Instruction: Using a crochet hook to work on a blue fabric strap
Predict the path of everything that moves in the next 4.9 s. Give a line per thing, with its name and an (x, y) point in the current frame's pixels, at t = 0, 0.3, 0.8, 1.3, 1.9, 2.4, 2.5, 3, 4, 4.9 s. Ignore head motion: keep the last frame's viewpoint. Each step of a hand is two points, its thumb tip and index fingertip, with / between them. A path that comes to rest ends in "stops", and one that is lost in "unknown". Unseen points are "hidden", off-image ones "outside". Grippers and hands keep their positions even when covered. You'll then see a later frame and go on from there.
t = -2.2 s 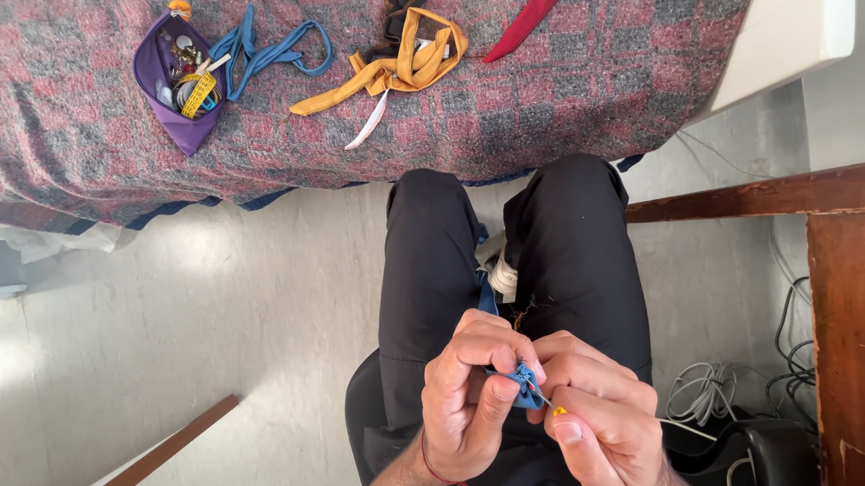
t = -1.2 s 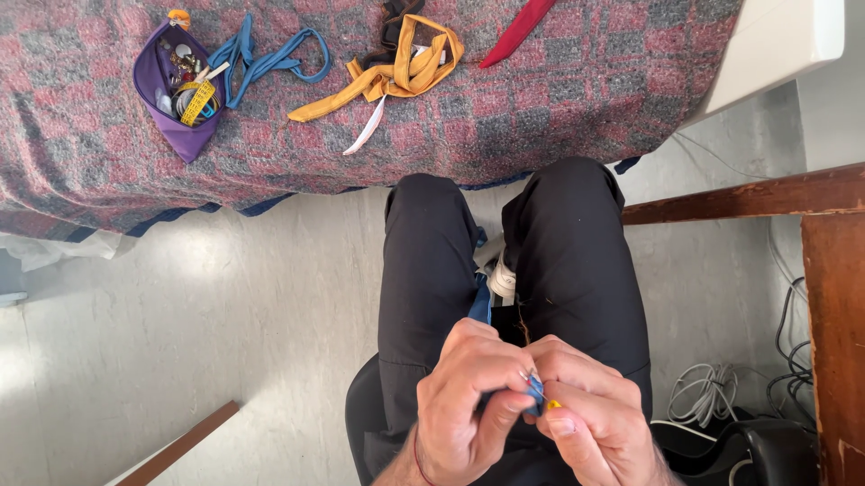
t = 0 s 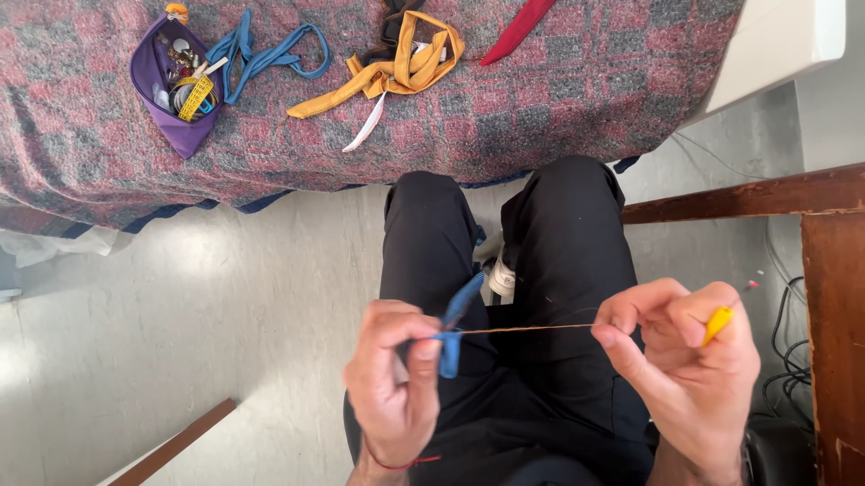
blue fabric strap: (450, 340) (493, 348) (521, 359) (518, 357) (533, 383) (528, 381) (529, 386) (529, 395) (542, 376) (553, 372)
yellow-handled hook tool: (720, 319) (756, 321) (630, 327) (632, 345) (631, 322) (558, 420) (560, 423) (558, 423) (671, 375) (677, 350)
left hand: (430, 338)/(437, 332) (479, 348)/(486, 346) (514, 352)/(512, 348) (529, 382)/(523, 366) (519, 375)/(526, 376) (505, 376)/(519, 373) (506, 379)/(517, 378) (508, 388)/(520, 385) (514, 391)/(532, 379) (543, 384)/(544, 375)
right hand: (600, 338)/(683, 345) (626, 331)/(700, 341) (525, 371)/(609, 354) (539, 379)/(612, 365) (542, 361)/(609, 350) (566, 424)/(553, 446) (568, 427)/(557, 455) (564, 428)/(564, 458) (569, 404)/(635, 394) (571, 370)/(644, 372)

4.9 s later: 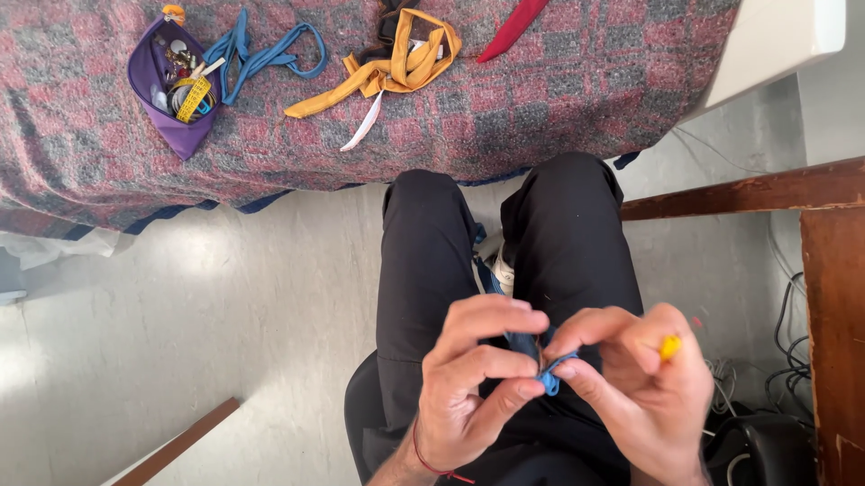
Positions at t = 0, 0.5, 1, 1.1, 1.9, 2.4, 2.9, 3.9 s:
blue fabric strap: (546, 370) (527, 382) (526, 389) (526, 389) (529, 394) (550, 398) (542, 372) (542, 379)
yellow-handled hook tool: (670, 347) (566, 414) (551, 423) (551, 423) (552, 422) (556, 413) (658, 372) (647, 314)
left hand: (535, 383)/(537, 373) (510, 390)/(512, 379) (502, 399)/(513, 387) (501, 399)/(512, 387) (508, 397)/(521, 390) (541, 403)/(544, 404) (524, 394)/(534, 383) (528, 391)/(536, 381)
right hand: (565, 368)/(638, 369) (569, 415)/(561, 437) (553, 429)/(569, 455) (551, 429)/(571, 455) (554, 428)/(571, 449) (562, 421)/(568, 450) (564, 402)/(625, 396) (555, 368)/(618, 349)

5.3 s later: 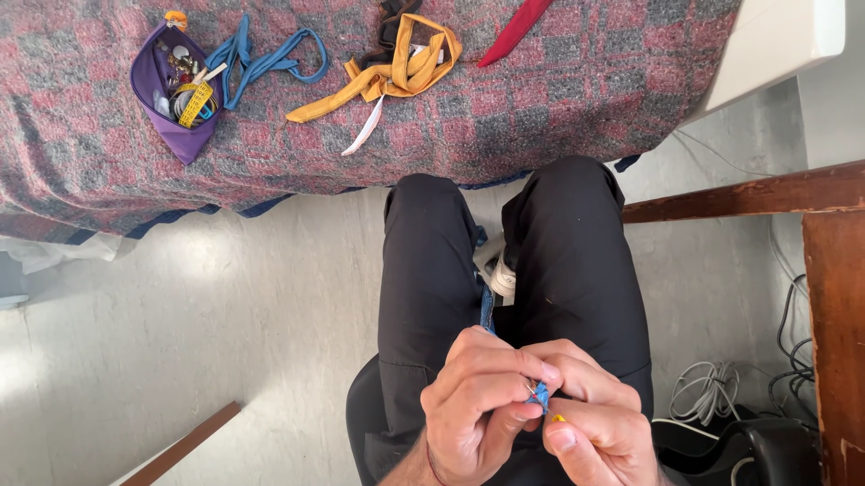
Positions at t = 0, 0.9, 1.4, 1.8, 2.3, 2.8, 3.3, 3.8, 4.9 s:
blue fabric strap: (539, 393) (538, 342) (541, 345) (543, 369) (542, 380) (540, 383) (557, 397) (548, 364) (488, 299)
yellow-handled hook tool: (556, 418) (689, 358) (687, 350) (636, 337) (566, 418) (561, 416) (568, 412) (672, 372) (569, 264)
left hand: (523, 401)/(534, 399) (521, 362)/(527, 358) (543, 365)/(539, 358) (525, 373)/(526, 361) (528, 383)/(523, 379) (522, 385)/(521, 381) (552, 392)/(547, 398) (539, 382)/(538, 367) (479, 296)/(478, 288)
right hand: (556, 423)/(531, 439) (581, 358)/(653, 378) (577, 361)/(652, 372) (580, 358)/(613, 367) (565, 425)/(570, 449) (564, 422)/(568, 449) (569, 417)/(552, 444) (567, 390)/(642, 390) (494, 288)/(541, 282)

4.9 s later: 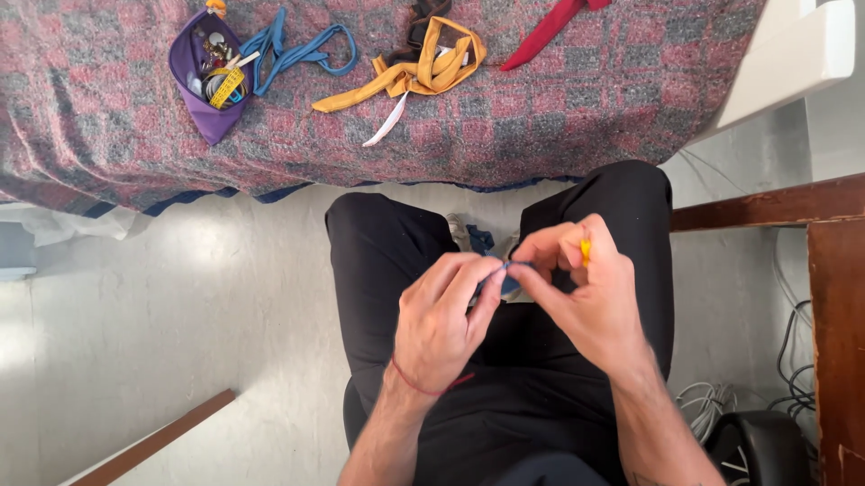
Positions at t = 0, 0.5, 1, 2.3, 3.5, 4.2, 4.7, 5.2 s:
blue fabric strap: (506, 277) (471, 246) (486, 254) (464, 305) (469, 301) (471, 302) (485, 308) (498, 297)
yellow-handled hook tool: (585, 248) (563, 198) (550, 188) (494, 334) (501, 335) (500, 336) (509, 338) (539, 291)
left hand: (499, 272)/(498, 265) (486, 243)/(474, 238) (475, 255)/(474, 247) (448, 305)/(463, 297) (452, 305)/(466, 298) (453, 305)/(465, 299) (469, 315)/(480, 309) (484, 316)/(495, 307)
right hand: (511, 269)/(558, 264) (490, 236)/(545, 223) (494, 239)/(540, 216) (498, 331)/(518, 373) (510, 323)/(526, 372) (510, 325)/(524, 375) (518, 322)/(537, 374) (557, 286)/(544, 337)

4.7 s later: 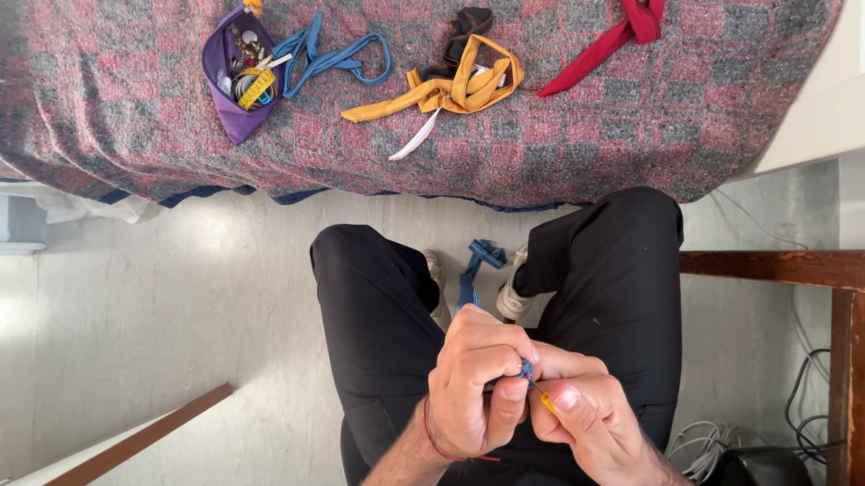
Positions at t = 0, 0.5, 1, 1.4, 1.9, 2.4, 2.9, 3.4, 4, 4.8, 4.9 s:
blue fabric strap: (524, 369) (543, 362) (521, 329) (512, 324) (522, 317) (517, 347) (519, 373) (522, 373) (545, 381) (528, 382) (530, 383)
yellow-handled hook tool: (546, 401) (583, 355) (660, 347) (636, 333) (647, 323) (589, 329) (546, 403) (549, 402) (556, 396) (559, 413) (560, 413)
left hand: (512, 380)/(521, 370) (529, 384)/(537, 370) (527, 349)/(522, 344) (486, 324)/(489, 325) (518, 335)/(513, 329) (504, 347)/(506, 339) (502, 376)/(508, 368) (504, 376)/(510, 368) (537, 385)/(539, 386) (508, 385)/(517, 377) (508, 386)/(517, 377)
right hand: (561, 390)/(571, 440) (606, 356)/(583, 402) (543, 359)/(624, 363) (548, 326)/(615, 348) (543, 328)/(617, 334) (555, 334)/(570, 350) (556, 416)/(551, 435) (562, 414)/(559, 441) (571, 405)/(568, 438) (579, 427)/(577, 455) (577, 426)/(577, 453)

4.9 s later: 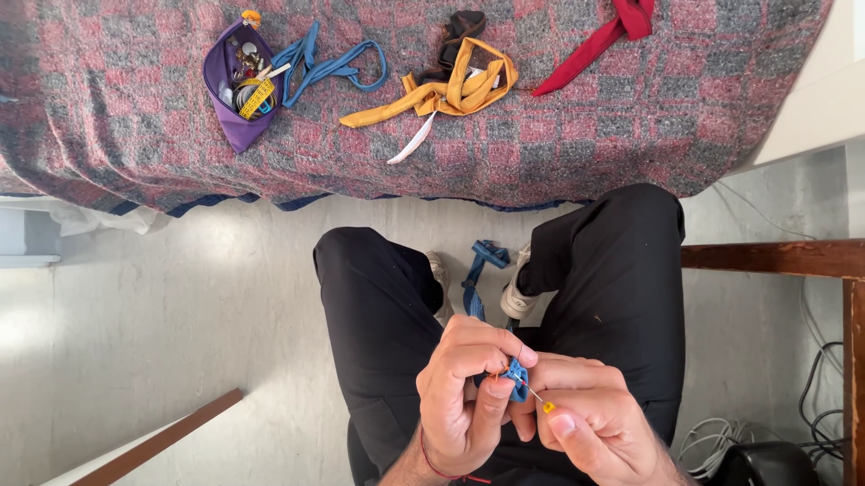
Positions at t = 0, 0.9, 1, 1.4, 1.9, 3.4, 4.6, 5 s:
blue fabric strap: (516, 377) (524, 379) (533, 377) (537, 361) (515, 330) (518, 335) (516, 365) (513, 365)
yellow-handled hook tool: (547, 406) (543, 398) (544, 392) (649, 336) (646, 332) (607, 300) (550, 396) (549, 396)
left hand: (494, 380)/(505, 372) (507, 384)/(517, 378) (521, 384)/(526, 382) (520, 375)/(527, 359) (505, 344)/(498, 337) (506, 336)/(505, 330) (505, 370)/(507, 366) (504, 369)/(508, 365)
right hand: (562, 417)/(567, 446) (555, 407)/(562, 443) (555, 401)/(559, 438) (589, 379)/(614, 370) (543, 332)/(629, 350) (552, 320)/(590, 332) (548, 402)/(547, 415) (546, 403)/(538, 416)

